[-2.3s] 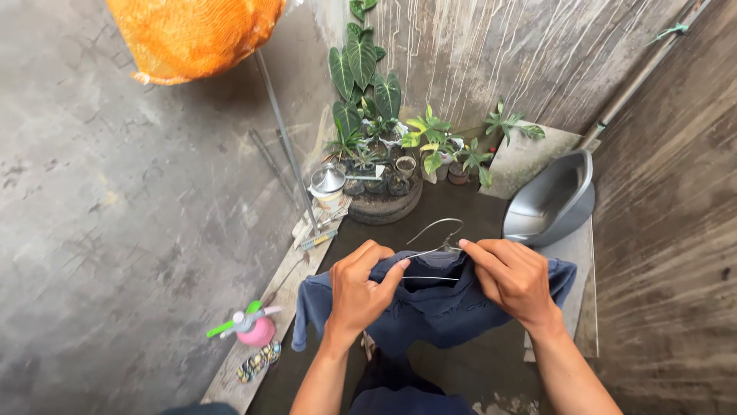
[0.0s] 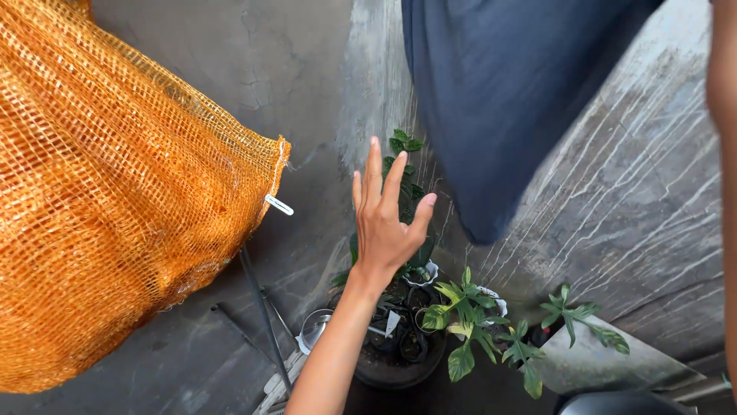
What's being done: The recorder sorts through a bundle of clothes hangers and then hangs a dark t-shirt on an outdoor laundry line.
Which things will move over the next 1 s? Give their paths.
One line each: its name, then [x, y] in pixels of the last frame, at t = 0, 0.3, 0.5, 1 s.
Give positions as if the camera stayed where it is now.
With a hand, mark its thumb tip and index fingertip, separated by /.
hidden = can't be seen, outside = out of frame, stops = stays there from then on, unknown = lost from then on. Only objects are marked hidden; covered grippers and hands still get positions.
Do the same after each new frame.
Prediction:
dark blue t-shirt: hidden [469, 165] [456, 168] [397, 175]
left hand: [431, 197]/[401, 152] [413, 235]/[389, 195] [396, 271]/[376, 232] [401, 384]/[391, 335]

